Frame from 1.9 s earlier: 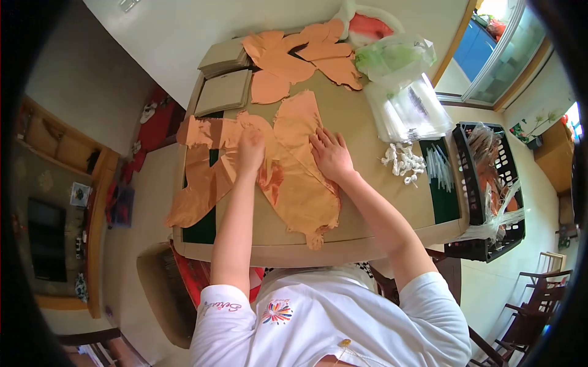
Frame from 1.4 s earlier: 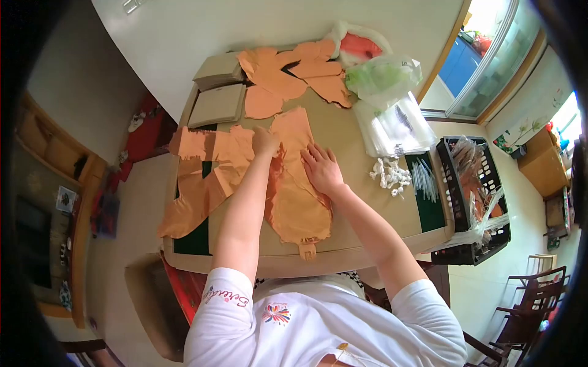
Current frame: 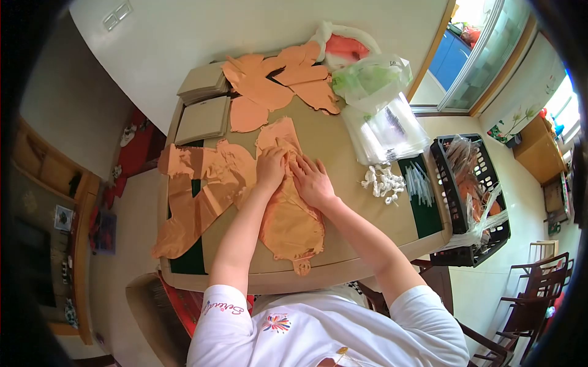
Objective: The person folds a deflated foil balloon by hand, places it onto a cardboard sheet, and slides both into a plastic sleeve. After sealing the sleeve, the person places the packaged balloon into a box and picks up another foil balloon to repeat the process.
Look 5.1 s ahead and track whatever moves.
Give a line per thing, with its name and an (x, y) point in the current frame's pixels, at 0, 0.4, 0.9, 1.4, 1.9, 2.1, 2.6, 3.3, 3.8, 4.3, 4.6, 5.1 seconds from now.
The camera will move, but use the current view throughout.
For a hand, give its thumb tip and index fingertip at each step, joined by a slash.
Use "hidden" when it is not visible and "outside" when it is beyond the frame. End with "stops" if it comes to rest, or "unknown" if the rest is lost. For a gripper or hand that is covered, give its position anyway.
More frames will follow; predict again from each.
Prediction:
rose-gold foil balloon: (288, 195) (287, 195) (274, 194) (271, 195) (286, 195) (287, 194) (290, 195) (291, 195) (292, 195) (291, 196) (289, 199) (286, 198)
left hand: (284, 155)/(283, 148) (282, 158)/(283, 149) (223, 180)/(224, 178) (219, 186)/(224, 187) (275, 168)/(273, 171) (273, 172)/(264, 160) (284, 180)/(273, 163) (283, 179)/(269, 163) (283, 178)/(266, 163) (279, 178)/(265, 164) (271, 180)/(265, 166) (267, 178)/(263, 164)
right hand: (296, 177)/(294, 162) (296, 177)/(290, 165) (295, 178)/(289, 166) (293, 178)/(287, 166) (294, 179)/(288, 165) (294, 179)/(292, 167) (294, 179)/(292, 169) (287, 169)/(287, 153) (284, 170)/(286, 150) (283, 173)/(285, 153) (284, 172)/(285, 154) (287, 169)/(286, 153)

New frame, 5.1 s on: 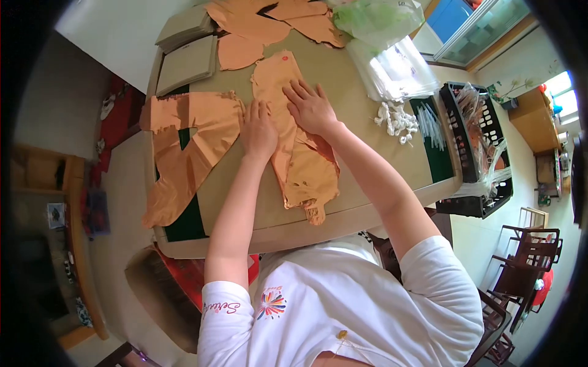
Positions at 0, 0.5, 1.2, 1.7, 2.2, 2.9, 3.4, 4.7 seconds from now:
rose-gold foil balloon: (291, 138) (287, 140) (287, 140) (285, 138) (286, 138) (289, 138) (298, 137) (306, 143)
left hand: (268, 116)/(262, 101) (271, 140)/(264, 121) (279, 140)/(264, 115) (283, 186)/(275, 145) (277, 187)/(275, 163) (271, 131)/(265, 111) (284, 152)/(281, 132) (190, 80)/(192, 66)
right hand: (290, 105)/(288, 87) (289, 105)/(288, 87) (288, 106)/(287, 87) (288, 106)/(287, 87) (288, 106)/(287, 87) (288, 106)/(287, 88) (288, 107)/(287, 88) (352, 133)/(346, 130)

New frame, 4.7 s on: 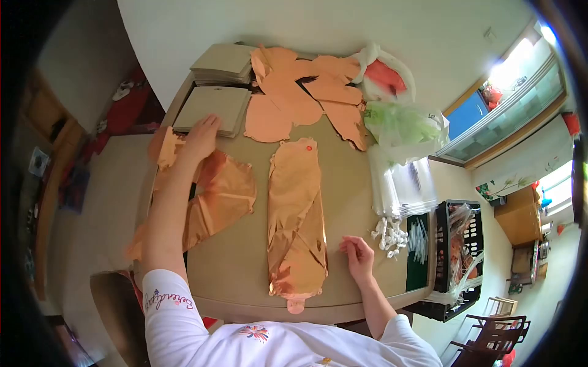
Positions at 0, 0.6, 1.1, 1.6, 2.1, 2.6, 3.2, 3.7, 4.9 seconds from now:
rose-gold foil balloon: (297, 220) (297, 220) (297, 220) (297, 220) (297, 220) (297, 220) (300, 164) (309, 172) (298, 223)
cardboard sheet: (211, 108) (214, 110) (214, 112) (262, 214) (300, 226) (295, 231) (297, 232) (301, 233) (329, 250)
left hand: (212, 133)/(219, 119) (217, 137)/(219, 133) (215, 128)/(216, 124) (281, 248)/(288, 244) (283, 258)/(282, 245) (286, 254)/(286, 236) (286, 254)/(285, 236) (286, 255)/(285, 236) (273, 247)/(268, 228)
right hand: (349, 242)/(344, 239) (347, 242)/(343, 238) (347, 242)/(343, 238) (339, 232)/(340, 215) (333, 230)/(338, 212) (316, 240)/(318, 223) (314, 180)/(320, 174) (331, 205)/(329, 204) (296, 223)/(292, 206)

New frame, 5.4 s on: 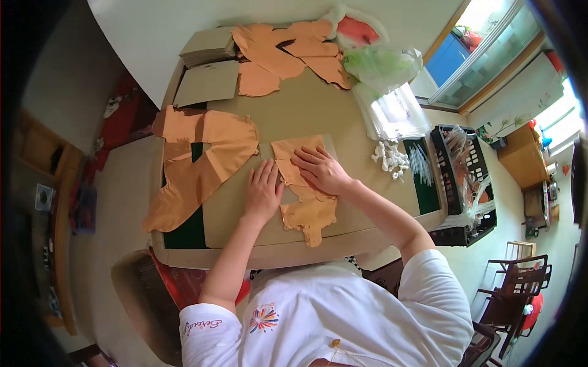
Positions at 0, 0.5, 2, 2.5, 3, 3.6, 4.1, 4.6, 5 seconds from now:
rose-gold foil balloon: (301, 179) (303, 183) (301, 180) (305, 180) (307, 177) (314, 154) (310, 152) (308, 141) (308, 143)
cardboard sheet: (327, 151) (330, 154) (331, 153) (331, 153) (333, 167) (341, 148) (385, 211) (322, 193) (320, 192)
left hand: (282, 184)/(274, 165) (278, 183)/(274, 164) (285, 163)/(281, 144) (286, 162)/(280, 144) (286, 163)/(280, 144) (293, 145)/(286, 128) (321, 173)/(322, 150) (331, 189)/(334, 174) (294, 187)/(295, 175)
right hand: (303, 172)/(296, 158) (301, 177)/(295, 162) (299, 157)/(298, 139) (327, 192)/(320, 176) (343, 154)/(341, 150) (335, 136)/(341, 131) (414, 187)/(413, 181) (354, 174)/(356, 161) (343, 181)/(339, 167)

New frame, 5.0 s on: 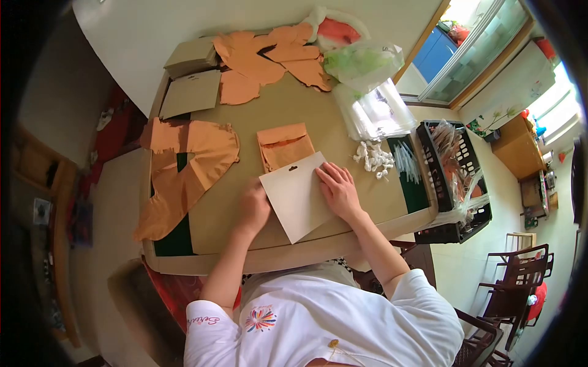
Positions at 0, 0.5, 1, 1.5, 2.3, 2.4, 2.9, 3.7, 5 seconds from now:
rose-gold foil balloon: (286, 147) (286, 147) (286, 149) (287, 148) (304, 187) (303, 192) (300, 193) (297, 200) (300, 198)
cardboard sheet: (301, 195) (300, 202) (296, 202) (296, 202) (296, 222) (298, 226) (304, 226) stops
left hand: (273, 192)/(274, 180) (285, 206)/(284, 186) (263, 146)/(258, 137) (270, 129)/(268, 138) (274, 188)/(278, 184) (273, 192)/(280, 189) (275, 194)/(279, 185) (281, 177)/(280, 168) (293, 201)/(282, 176)
right hand: (323, 184)/(319, 169) (323, 200)/(323, 181) (313, 198)/(311, 180) (313, 198)/(311, 180) (314, 199)/(312, 180) (314, 201)/(312, 180) (319, 171)/(314, 160) (305, 193)/(301, 173) (303, 191)/(304, 169)

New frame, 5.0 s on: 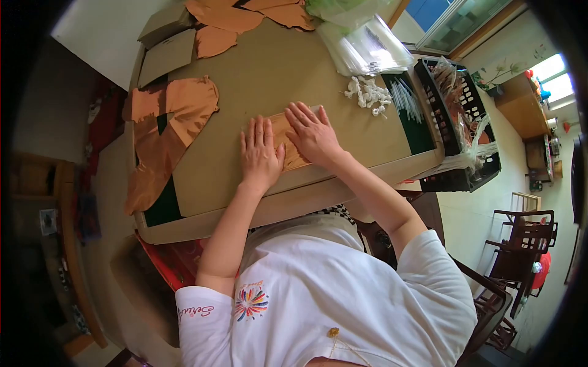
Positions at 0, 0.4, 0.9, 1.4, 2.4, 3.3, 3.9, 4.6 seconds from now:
rose-gold foil balloon: (288, 141) (293, 141) (293, 140) (292, 138) (290, 137) (287, 137) (281, 135) (273, 132)
cardboard sheet: (297, 174) (304, 171) (311, 167) (315, 163) (330, 132) (276, 106) (267, 103) (267, 103)
left hand: (281, 145)/(265, 119) (280, 144)/(262, 120) (284, 145)/(263, 119) (282, 145)/(261, 120) (282, 145)/(259, 120) (282, 145)/(259, 119) (241, 125)/(233, 108) (266, 134)/(248, 110)
right hand: (290, 132)/(289, 109) (311, 118)/(310, 102) (318, 111)/(320, 104) (311, 102)/(312, 99) (322, 105)/(322, 104) (306, 90)/(303, 87) unknown

